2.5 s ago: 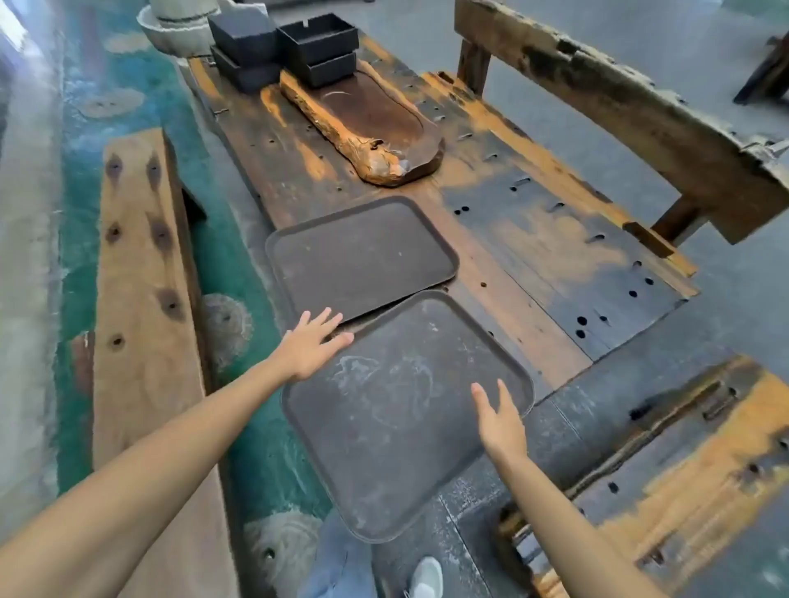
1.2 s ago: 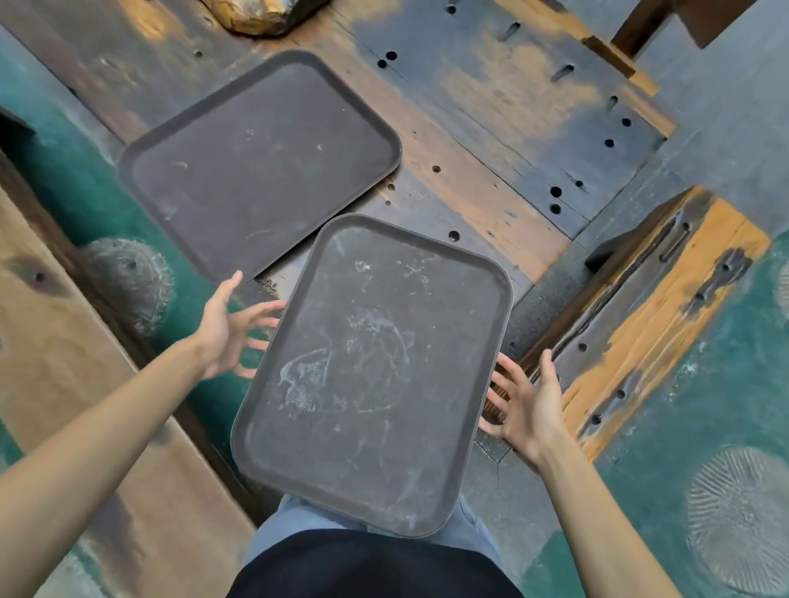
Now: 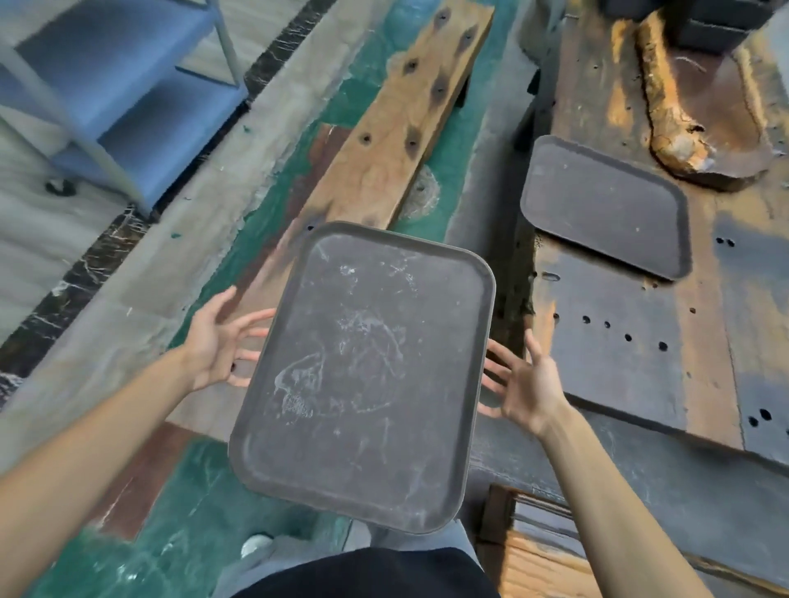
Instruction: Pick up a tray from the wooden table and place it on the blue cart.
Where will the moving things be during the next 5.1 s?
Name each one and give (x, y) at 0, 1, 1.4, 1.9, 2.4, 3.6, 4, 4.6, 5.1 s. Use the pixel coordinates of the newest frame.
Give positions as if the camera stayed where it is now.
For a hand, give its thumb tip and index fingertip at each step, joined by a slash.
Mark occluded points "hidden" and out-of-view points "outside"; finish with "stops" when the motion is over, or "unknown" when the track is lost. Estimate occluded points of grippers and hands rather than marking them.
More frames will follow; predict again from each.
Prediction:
dark tray with white stains: (367, 370) outside outside outside outside outside outside outside outside
left hand: (235, 289)/(280, 315) outside outside outside outside outside outside outside outside
right hand: (525, 331)/(480, 341) (56, 330)/(46, 362) (8, 260)/(3, 292) (19, 188)/(22, 217) (40, 89)/(41, 116) outside outside outside outside

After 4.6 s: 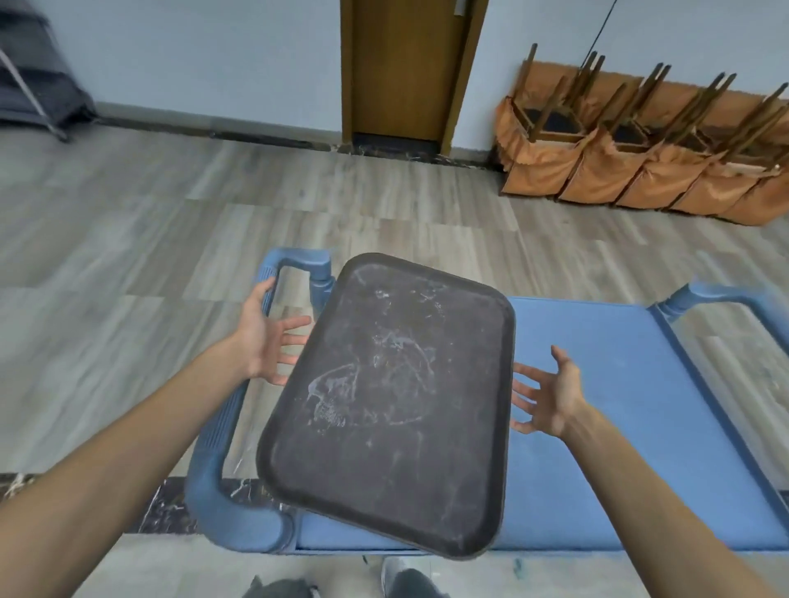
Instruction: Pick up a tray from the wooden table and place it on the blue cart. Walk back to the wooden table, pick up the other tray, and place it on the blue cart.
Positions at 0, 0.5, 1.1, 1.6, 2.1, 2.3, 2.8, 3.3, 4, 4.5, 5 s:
dark tray with white stains: (394, 395) (396, 397) (407, 400) (193, 416) (193, 416) (193, 416) hidden hidden hidden hidden hidden
left hand: (277, 281)/(316, 325) (268, 302)/(304, 334) (356, 330)/(342, 310) (276, 362)/(251, 314) outside outside outside outside unknown
right hand: (548, 346)/(505, 368) (527, 349)/(485, 375) (470, 307)/(462, 299) (328, 324)/(334, 280) outside outside outside outside unknown

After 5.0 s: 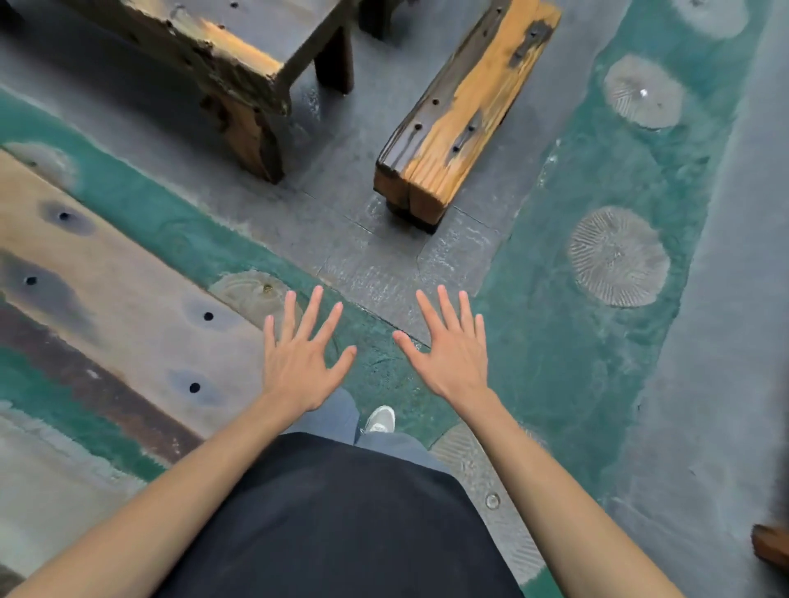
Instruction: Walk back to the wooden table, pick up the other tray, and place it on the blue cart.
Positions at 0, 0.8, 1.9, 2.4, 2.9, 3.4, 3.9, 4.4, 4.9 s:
plain dark brown tray: hidden outside outside outside outside outside (214, 1) (279, 130) (363, 280)
left hand: (352, 346)/(335, 301) (182, 127)/(152, 111) outside outside outside outside outside outside/(337, 55) (496, 190)/(457, 236)
right hand: (398, 329)/(422, 291) (232, 116)/(235, 84) outside outside outside outside (259, 46)/(260, 64) (255, 224)/(271, 228) (293, 397)/(309, 390)

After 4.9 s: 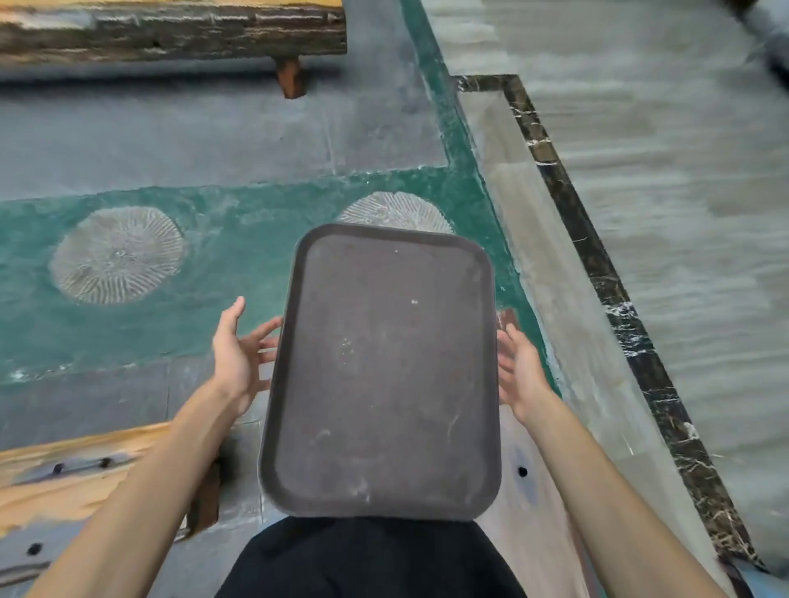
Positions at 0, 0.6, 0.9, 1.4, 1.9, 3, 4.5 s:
plain dark brown tray: (383, 369) (453, 259) (504, 223) (612, 209) (733, 267) outside outside
left hand: (245, 299)/(294, 319) (369, 154)/(394, 197) (449, 116)/(459, 161) (596, 98)/(587, 144) (778, 166)/(739, 205) outside outside
right hand: (507, 325)/(487, 332) (588, 264)/(569, 266) (626, 252)/(600, 253) (732, 267)/(705, 260) outside outside outside

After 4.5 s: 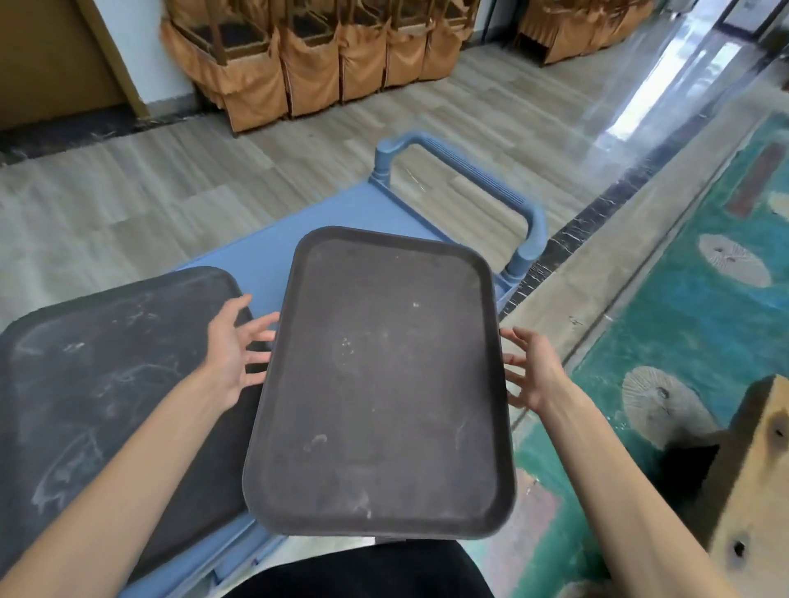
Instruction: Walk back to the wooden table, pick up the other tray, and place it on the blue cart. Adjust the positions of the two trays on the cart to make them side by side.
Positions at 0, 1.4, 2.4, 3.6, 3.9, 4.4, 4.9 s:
dark tray with white stains: (117, 413) (117, 413) (117, 413) (168, 414) (194, 398) (198, 385) (195, 391)
plain dark brown tray: (382, 376) (381, 265) (384, 258) stops
left hand: (252, 298)/(289, 320) (306, 244)/(308, 253) (176, 493)/(113, 468) outside outside/(37, 437) (184, 474)/(143, 441) (253, 533)/(241, 500)
right hand: (508, 335)/(492, 334) (448, 210)/(439, 213) (299, 345)/(281, 321) (266, 297)/(260, 309) (275, 272)/(269, 289) (266, 359)/(264, 342) (277, 516)/(254, 490)

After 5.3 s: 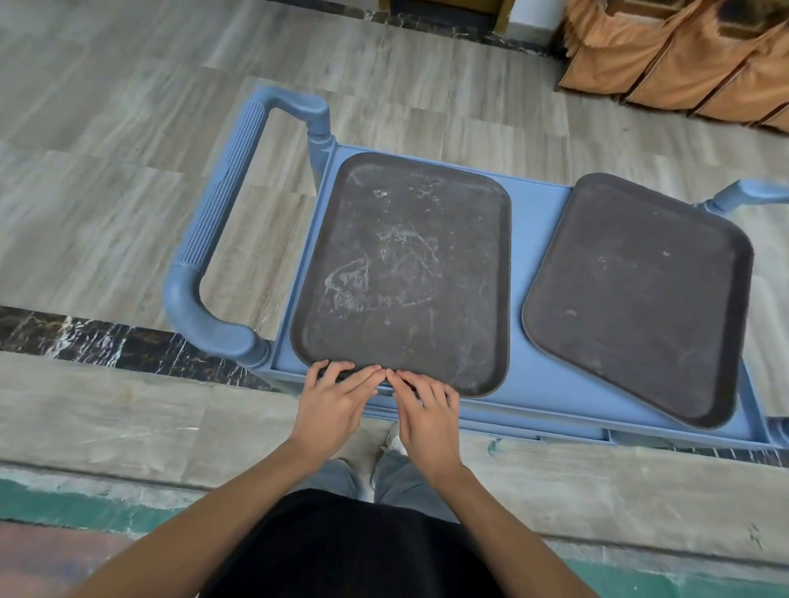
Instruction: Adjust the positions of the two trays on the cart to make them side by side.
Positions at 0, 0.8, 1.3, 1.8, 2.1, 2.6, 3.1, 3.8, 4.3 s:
plain dark brown tray: (641, 293) (641, 293) (641, 293) (641, 293) (637, 293) (632, 293) (620, 299) (633, 303) (633, 310)
left hand: (369, 392)/(379, 371) (391, 388)/(384, 369) (504, 273)/(495, 270) (570, 212)/(567, 231) (564, 197)/(572, 226) (539, 208)/(556, 241) (553, 237)/(561, 255) (568, 420)/(587, 399) (552, 428)/(592, 409)
right hand: (404, 402)/(393, 375) (402, 394)/(402, 372) (584, 312)/(592, 294) (780, 305)/(778, 294) outside/(769, 296) outside/(755, 272) (749, 286)/(718, 279) (603, 425)/(599, 402) (602, 425)/(601, 408)

